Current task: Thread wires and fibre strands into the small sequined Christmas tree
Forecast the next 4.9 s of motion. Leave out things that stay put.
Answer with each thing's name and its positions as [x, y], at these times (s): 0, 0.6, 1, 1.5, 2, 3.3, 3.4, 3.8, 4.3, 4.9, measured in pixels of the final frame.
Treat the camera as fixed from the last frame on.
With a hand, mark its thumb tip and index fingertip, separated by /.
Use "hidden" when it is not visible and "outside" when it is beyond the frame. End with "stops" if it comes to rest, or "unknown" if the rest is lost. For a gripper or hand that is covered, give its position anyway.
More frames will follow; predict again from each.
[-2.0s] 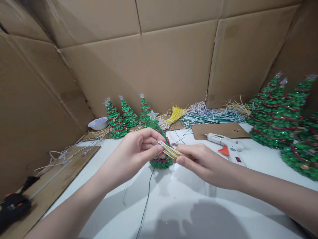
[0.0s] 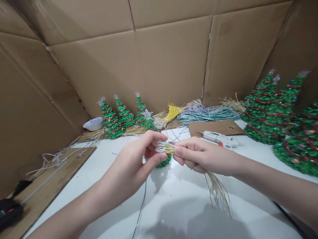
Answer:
bundle of yellow and white wires: [172, 149] [171, 150] [172, 147] [170, 156] [166, 162] [169, 155] [169, 156] [169, 160] [168, 153] [167, 152]
left hand: [163, 152]/[167, 141] [163, 152]/[166, 150] [162, 148]/[164, 149] [155, 162]/[162, 168] [146, 171]/[159, 174] [155, 160]/[161, 167] [151, 165]/[160, 169] [147, 176]/[160, 176] [158, 160]/[159, 168] [158, 153]/[157, 166]
right hand: [170, 149]/[183, 165] [169, 149]/[181, 164] [171, 146]/[175, 163] [170, 159]/[174, 169] [168, 162]/[175, 175] [172, 155]/[177, 168] [174, 157]/[177, 168] [173, 159]/[176, 172] [175, 154]/[177, 163] [174, 154]/[178, 165]

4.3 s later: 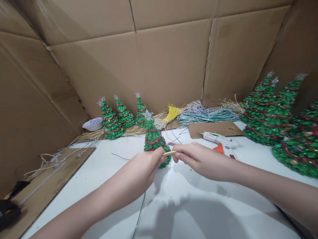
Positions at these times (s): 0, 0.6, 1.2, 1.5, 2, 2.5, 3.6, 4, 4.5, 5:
bundle of yellow and white wires: [169, 153] [168, 153] [167, 150] [168, 150] [167, 150] [168, 156] [167, 156] [168, 156] [170, 159] [169, 161]
left hand: [159, 160]/[160, 168] [159, 153]/[158, 166] [160, 154]/[157, 165] [161, 151]/[158, 164] [151, 149]/[154, 156] [164, 159]/[160, 174] [159, 162]/[154, 171] [164, 159]/[159, 167] [150, 166]/[158, 171] [158, 167]/[159, 174]
right hand: [176, 154]/[178, 164] [175, 154]/[178, 166] [178, 149]/[180, 161] [178, 149]/[180, 161] [176, 156]/[178, 168] [176, 155]/[178, 165] [178, 155]/[180, 166] [175, 157]/[182, 168] [173, 161]/[181, 172] [173, 163]/[186, 173]

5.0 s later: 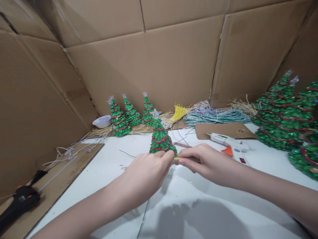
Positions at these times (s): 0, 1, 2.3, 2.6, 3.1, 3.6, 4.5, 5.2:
bundle of yellow and white wires: [176, 159] [175, 159] [173, 160] [174, 162] [175, 160] [175, 157] [173, 158] [167, 144]
left hand: [164, 164]/[165, 171] [158, 167]/[166, 173] [157, 166]/[164, 170] [160, 167]/[166, 172] [155, 168]/[166, 170] [162, 162]/[167, 167] [163, 162]/[167, 168] [157, 147]/[153, 156]
right hand: [180, 162]/[192, 172] [180, 159]/[188, 170] [179, 162]/[184, 173] [177, 165]/[183, 176] [178, 166]/[183, 175] [174, 163]/[179, 171] [174, 157]/[179, 170] [182, 141]/[189, 154]

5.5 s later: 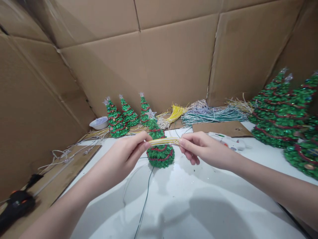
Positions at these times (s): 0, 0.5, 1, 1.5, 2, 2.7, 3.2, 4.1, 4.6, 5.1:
bundle of yellow and white wires: [161, 141] hidden [113, 137] [124, 147] [126, 150] [119, 155] stops
left hand: [151, 144]/[149, 153] [119, 118]/[121, 123] [117, 137]/[115, 139] [126, 145]/[125, 147] [126, 144]/[124, 146] [117, 142]/[121, 142] [112, 142]/[116, 138] [115, 144]/[119, 137] [108, 138]/[110, 138] [104, 138]/[102, 139]
right hand: [176, 141]/[186, 155] [181, 131]/[184, 154] [177, 140]/[185, 159] [176, 144]/[186, 161] [178, 139]/[188, 157] [176, 139]/[188, 156] [176, 141]/[187, 158] [175, 140]/[187, 158] [176, 140]/[188, 158] [175, 143]/[187, 160]

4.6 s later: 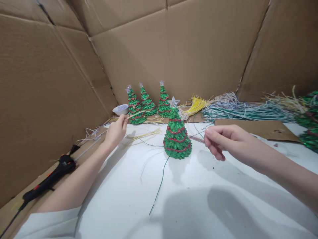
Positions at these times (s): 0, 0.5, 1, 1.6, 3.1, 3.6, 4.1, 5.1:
pair of yellow and white wires: [132, 116] [128, 117] [110, 105] [106, 98] hidden [252, 88] [214, 112] [216, 112]
left hand: [128, 121]/[129, 121] [125, 121]/[123, 121] [116, 111]/[115, 115] [99, 102]/[102, 98] [179, 145]/[166, 127] [168, 146]/[171, 125] [174, 143]/[168, 132] [171, 149]/[167, 129]
right hand: [200, 129]/[211, 150] [198, 132]/[209, 152] [198, 135]/[209, 153] [218, 119]/[223, 138] unknown

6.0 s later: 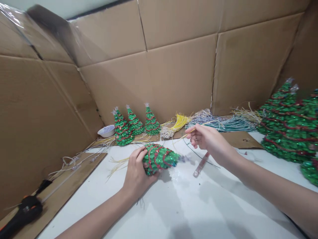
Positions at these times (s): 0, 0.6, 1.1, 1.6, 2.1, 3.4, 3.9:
small sequined Christmas tree: [159, 159] [159, 171] [158, 168] [157, 165] [158, 161] [165, 160] [166, 156]
pair of yellow and white wires: [194, 130] [192, 131] [195, 128] [198, 125] [200, 167] [203, 136] [214, 139]
left hand: [157, 168]/[148, 150] [142, 163]/[146, 167] unknown
right hand: [192, 124]/[186, 132] [192, 124]/[188, 132] [197, 121]/[191, 128] [191, 126]/[190, 130] [174, 152]/[171, 156] [184, 128]/[185, 135] [188, 127]/[190, 134]

